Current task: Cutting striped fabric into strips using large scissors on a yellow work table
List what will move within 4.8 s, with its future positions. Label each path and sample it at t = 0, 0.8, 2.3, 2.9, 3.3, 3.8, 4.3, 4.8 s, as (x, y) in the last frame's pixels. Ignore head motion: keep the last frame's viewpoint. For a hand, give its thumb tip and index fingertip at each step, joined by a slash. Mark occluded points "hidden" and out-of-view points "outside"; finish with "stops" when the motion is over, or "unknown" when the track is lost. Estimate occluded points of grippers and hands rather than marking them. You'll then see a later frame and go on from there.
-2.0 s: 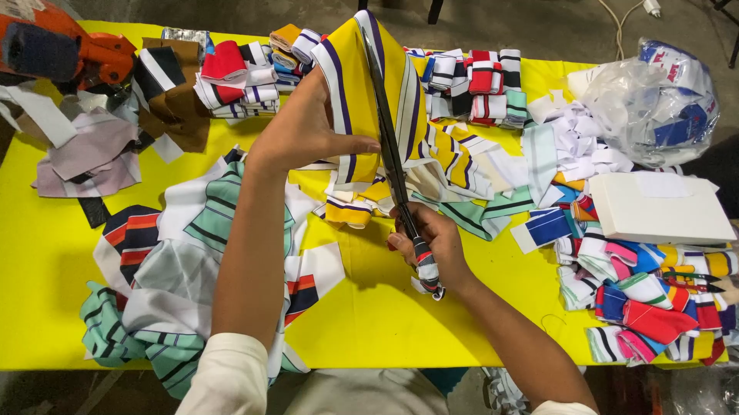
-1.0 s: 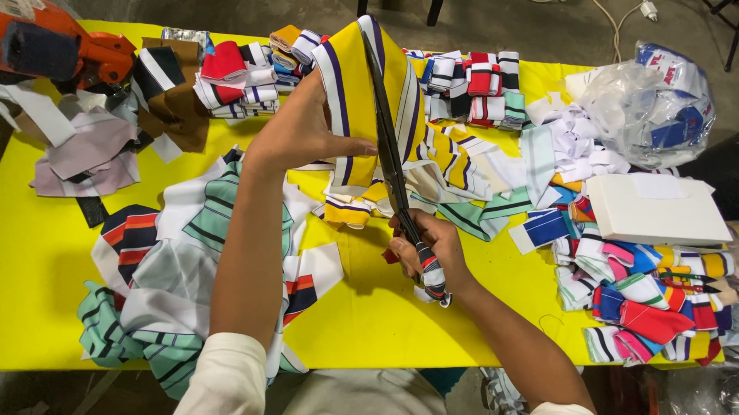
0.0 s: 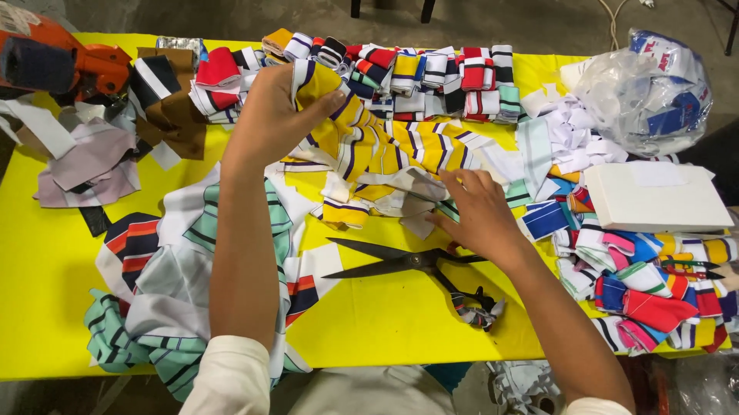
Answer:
large black scissors with cloth-wrapped handles: (420, 261) (420, 261) (420, 261) (420, 261) (419, 259) (422, 244) (422, 227) (417, 222)
yellow fabric with white and navy stripes: (375, 148) (382, 148) (400, 128) (410, 171) (406, 156) (393, 132) (368, 119) (375, 121)
left hand: (343, 97)/(327, 96) (295, 70)/(290, 60) (318, 110)/(320, 102) (337, 164)/(339, 155) (344, 166)/(342, 135) (348, 98)/(323, 77) (318, 106)/(310, 63) (338, 122)/(331, 74)
right hand: (428, 217)/(437, 176) (525, 173)/(508, 156) (527, 103)/(519, 99) (459, 283)/(441, 248) (471, 296)/(440, 249) (479, 269)/(442, 237) (465, 287)/(443, 227) (451, 303)/(421, 235)

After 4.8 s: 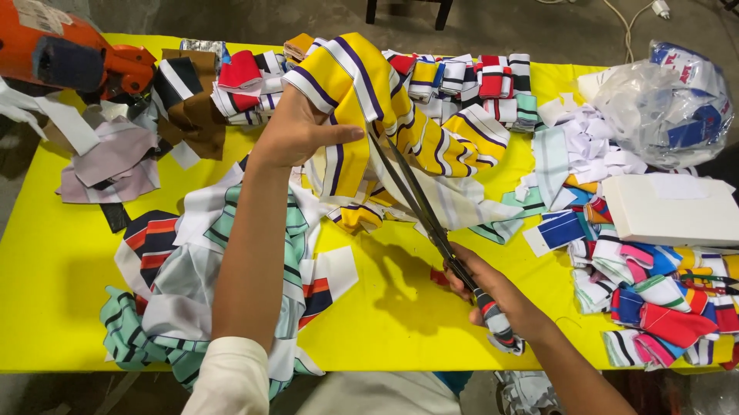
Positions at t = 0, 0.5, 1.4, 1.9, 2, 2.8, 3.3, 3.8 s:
large black scissors with cloth-wrapped handles: (436, 231) (423, 216) (421, 198) (412, 187) (408, 196) (407, 205) (404, 199) (407, 205)
yellow fabric with white and navy stripes: (398, 129) (399, 138) (404, 140) (416, 149) (416, 153) (404, 142) stops
left hand: (362, 130)/(356, 82) (409, 157)/(381, 89) (415, 170)/(395, 99) (380, 88)/(380, 96) (378, 83)/(373, 106) (374, 129)/(367, 86) (386, 140)/(381, 106) (386, 123)/(373, 95)
right hand: (471, 314)/(439, 244) (445, 306)/(429, 232) (430, 278)/(422, 206) (418, 246)/(420, 209) (412, 262)/(410, 202) (427, 271)/(404, 207) (409, 260)/(410, 202) (419, 263)/(406, 206)

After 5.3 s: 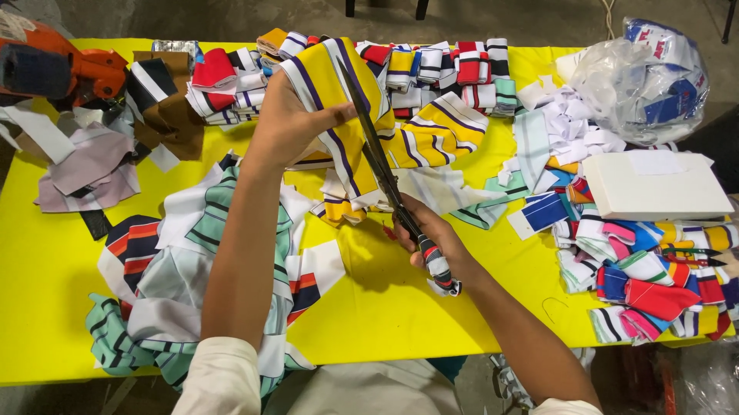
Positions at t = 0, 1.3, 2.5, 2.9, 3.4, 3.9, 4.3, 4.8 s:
large black scissors with cloth-wrapped handles: (390, 190) (396, 183) (395, 188) (394, 189) (395, 189) (394, 188) (394, 189) (427, 226)
yellow fabric with white and navy stripes: (381, 129) (391, 129) (388, 127) (387, 128) (387, 128) (387, 127) (387, 125) (348, 118)
left hand: (357, 108)/(334, 75) (393, 173)/(361, 91) (372, 153)/(364, 90) (370, 153)/(359, 81) (366, 155)/(359, 96) (364, 155)/(359, 88) (364, 155)/(355, 94) (290, 101)/(293, 64)
right hand: (407, 255)/(394, 195) (414, 266)/(397, 196) (404, 242)/(399, 194) (402, 243)/(398, 195) (403, 241)/(399, 195) (402, 240)/(401, 196) (397, 239)/(398, 197) (466, 282)/(441, 215)

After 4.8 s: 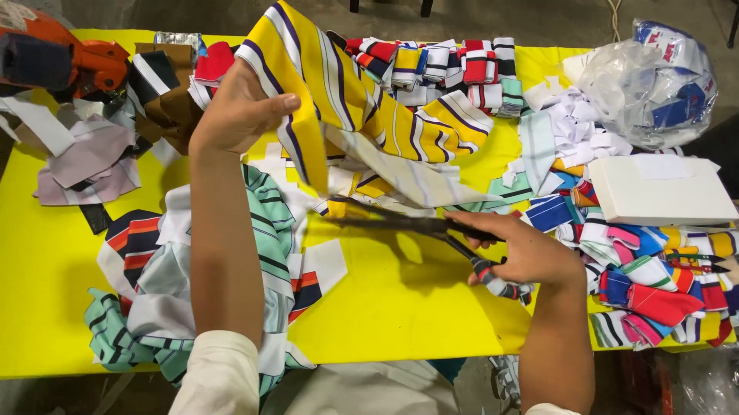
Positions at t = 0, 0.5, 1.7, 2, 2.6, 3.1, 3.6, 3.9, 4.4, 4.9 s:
large black scissors with cloth-wrapped handles: (432, 226) (385, 240) (385, 240) (385, 240) (385, 240) (380, 239) (392, 225) (400, 154) (399, 170) (396, 166)
yellow fabric with white and navy stripes: (356, 115) (368, 123) (406, 69) (399, 135) (405, 137) (402, 133) (404, 127) (398, 113) (382, 106) (375, 104)
left hand: (297, 96)/(301, 58) (317, 75)/(279, 74) (273, 36)/(249, 14) (328, 126)/(306, 137) (299, 108)/(294, 110) (298, 92)/(307, 94) (313, 81)/(312, 73) (316, 76)/(308, 52) (293, 50)/(287, 41) (287, 44)/(273, 39)
right hand: (469, 283)/(445, 215) (419, 233)/(414, 199) (597, 31)/(595, 3) (483, 189)/(485, 140) (435, 259)/(425, 233) (437, 256)/(413, 229) (441, 246)/(424, 224) (439, 214)/(432, 199) (428, 223)/(412, 217) (426, 221)/(417, 217)

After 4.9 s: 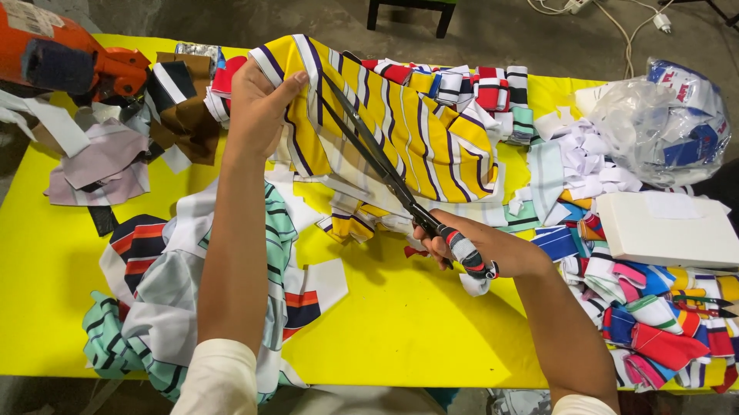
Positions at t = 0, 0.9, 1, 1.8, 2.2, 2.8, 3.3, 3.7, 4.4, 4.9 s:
yellow fabric with white and navy stripes: (386, 129) (404, 137) (405, 136) (403, 127) stops
left hand: (304, 68)/(290, 62) (372, 113)/(355, 73) (372, 116)/(355, 70) (377, 117)/(358, 54) (364, 104)/(344, 52) (371, 120)/(355, 50) (379, 123)/(358, 46) (380, 121)/(357, 46) (377, 127)/(357, 52) (376, 129)/(354, 49)
right hand: (430, 249)/(421, 243) (401, 233)/(385, 229) (404, 232)/(388, 226) (403, 237)/(400, 230) (405, 242)/(401, 234) (415, 242)/(394, 232) (406, 242)/(393, 228) (410, 240)/(400, 234) (406, 241)/(401, 240) (408, 244)/(404, 242)

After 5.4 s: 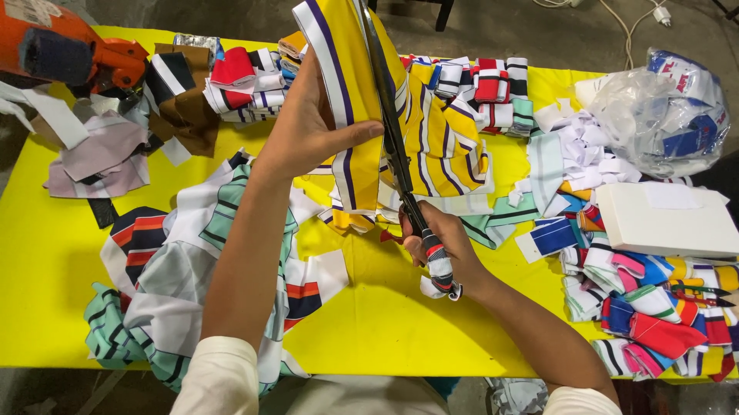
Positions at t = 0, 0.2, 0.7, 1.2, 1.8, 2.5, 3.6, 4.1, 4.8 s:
large black scissors with cloth-wrapped handles: (402, 175) (401, 175) (401, 173) (407, 175) (407, 176) (405, 175) (404, 181) (411, 195) (424, 270)
yellow fabric with white and navy stripes: (404, 120) (403, 119) (403, 120) (407, 119) (408, 120) (410, 120) (416, 125) (411, 140) (380, 161)
left hand: (375, 123)/(351, 41) (374, 124)/(350, 41) (371, 122)/(349, 41) (375, 128)/(354, 43) (376, 132)/(353, 43) (377, 135)/(353, 43) (384, 139)/(350, 32) (375, 135)/(331, 23) (271, 126)/(247, 114)
right hand: (409, 238)/(409, 239) (406, 236)/(410, 240) (404, 235)/(413, 239) (410, 226)/(413, 233) (406, 236)/(414, 237) (405, 236)/(412, 240) (402, 243)/(405, 251) (434, 263)/(409, 261) (458, 264)/(463, 231)

